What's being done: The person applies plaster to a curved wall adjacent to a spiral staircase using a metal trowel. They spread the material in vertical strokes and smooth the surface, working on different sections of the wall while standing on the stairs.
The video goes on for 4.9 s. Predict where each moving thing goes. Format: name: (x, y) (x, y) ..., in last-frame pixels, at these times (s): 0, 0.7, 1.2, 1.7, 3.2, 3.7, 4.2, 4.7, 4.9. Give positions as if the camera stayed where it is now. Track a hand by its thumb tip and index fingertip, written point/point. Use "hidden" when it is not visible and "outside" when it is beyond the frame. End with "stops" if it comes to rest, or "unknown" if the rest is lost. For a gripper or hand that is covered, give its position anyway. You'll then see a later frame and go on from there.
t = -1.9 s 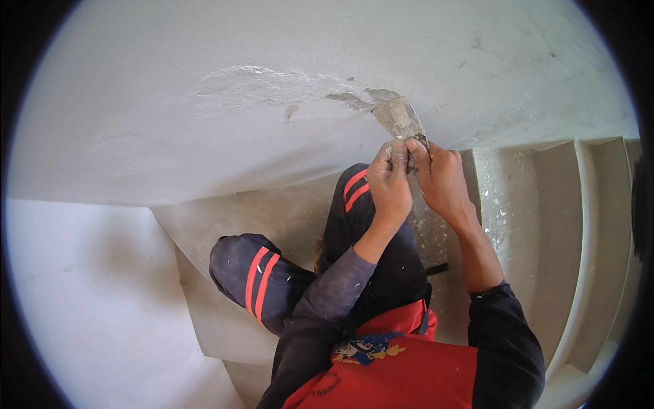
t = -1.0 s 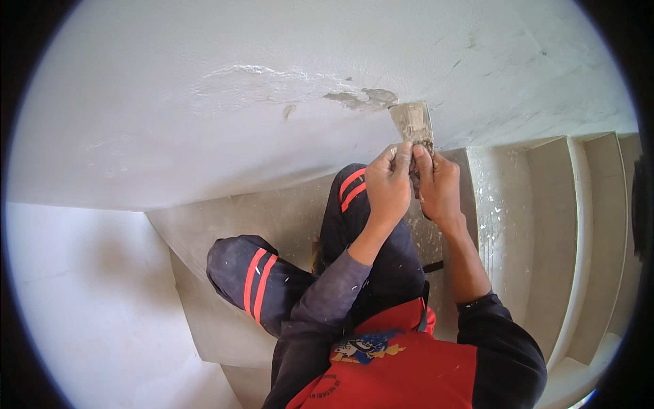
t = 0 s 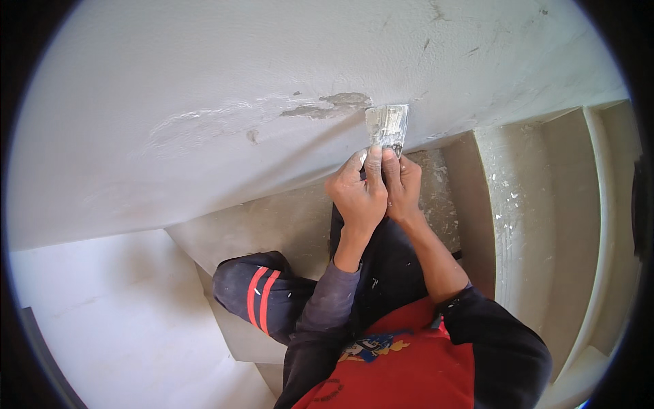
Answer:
metal putty scraper: (386, 134) (381, 136) (377, 119) (388, 135) (376, 122) (379, 120) (369, 117) (381, 119) (381, 119)
left hand: (375, 149)/(374, 153) (371, 151)/(369, 153) (360, 139)/(357, 141) (376, 152)/(381, 154) (363, 144)/(381, 150) (372, 139)/(392, 147) (356, 138)/(375, 143) (374, 136)/(392, 149) (369, 135)/(387, 150)
right hand: (386, 151)/(371, 167) (382, 155)/(369, 171) (379, 140)/(369, 159) (389, 154)/(387, 163) (379, 148)/(388, 154) (389, 144)/(392, 146) (375, 142)/(381, 153) (391, 143)/(396, 147) (383, 141)/(391, 150)

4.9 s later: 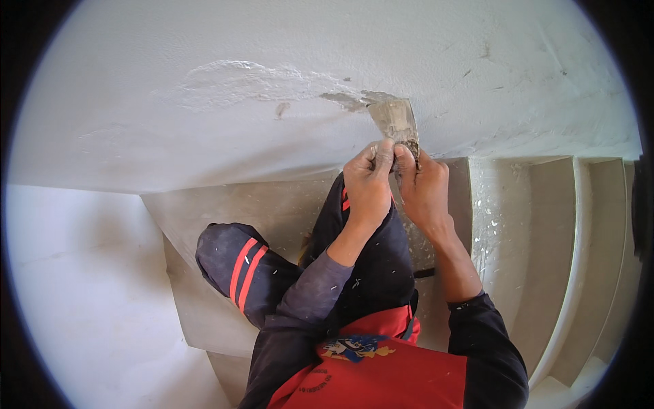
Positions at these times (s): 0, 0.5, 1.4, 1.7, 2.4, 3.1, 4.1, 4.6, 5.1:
metal putty scraper: (399, 128) (388, 124) (380, 122) (388, 120) (403, 132) (384, 116) (379, 103) stops
left hand: (386, 140)/(397, 158) (371, 137)/(383, 145) (371, 140)/(390, 143) (374, 136)/(394, 141) (389, 150)/(409, 158) (375, 135)/(402, 141) (374, 124)/(402, 129) stops
right hand: (397, 149)/(399, 158) (383, 145)/(382, 152) (389, 147)/(397, 150) (391, 143)/(395, 145) (410, 157)/(414, 171) (397, 143)/(411, 156) (406, 139)/(414, 139) (400, 138)/(408, 138) (400, 148)/(386, 126)

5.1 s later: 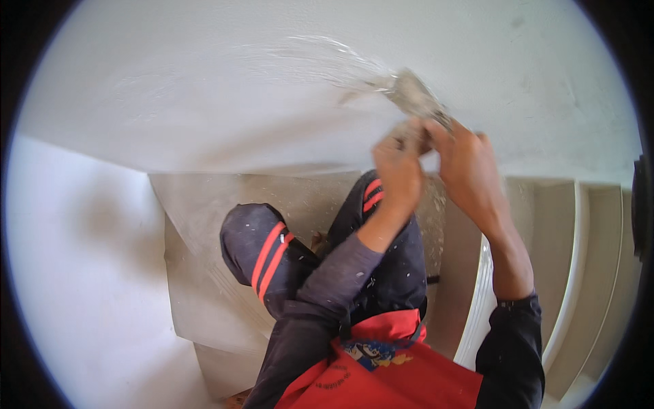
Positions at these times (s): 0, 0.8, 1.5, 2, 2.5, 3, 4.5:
metal putty scraper: (419, 102) (417, 99) (397, 103) (384, 123) (385, 117) (369, 110) (384, 115)
left hand: (413, 119)/(434, 128) (405, 117)/(425, 127) (389, 115)/(408, 124) (379, 136)/(393, 142) (382, 133)/(402, 137) (369, 125)/(390, 130) (380, 130)/(392, 136)
right hand: (434, 142)/(423, 123) (426, 130)/(434, 140) (410, 128)/(418, 138) (399, 147)/(407, 156) (406, 144)/(414, 147) (394, 143)/(397, 138) (396, 139)/(399, 148)

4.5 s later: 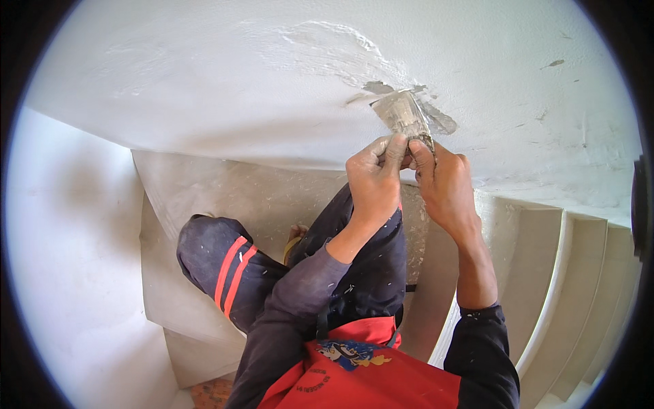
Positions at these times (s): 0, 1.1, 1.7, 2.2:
metal putty scraper: (408, 122) (385, 117) (377, 109) (375, 107)
left hand: (402, 136)/(411, 144) (379, 133)/(396, 138) (374, 125)/(391, 133) (373, 123)/(390, 134)
right hand: (417, 149)/(417, 158) (399, 145)/(411, 157) (394, 139)/(403, 142) (388, 139)/(398, 141)

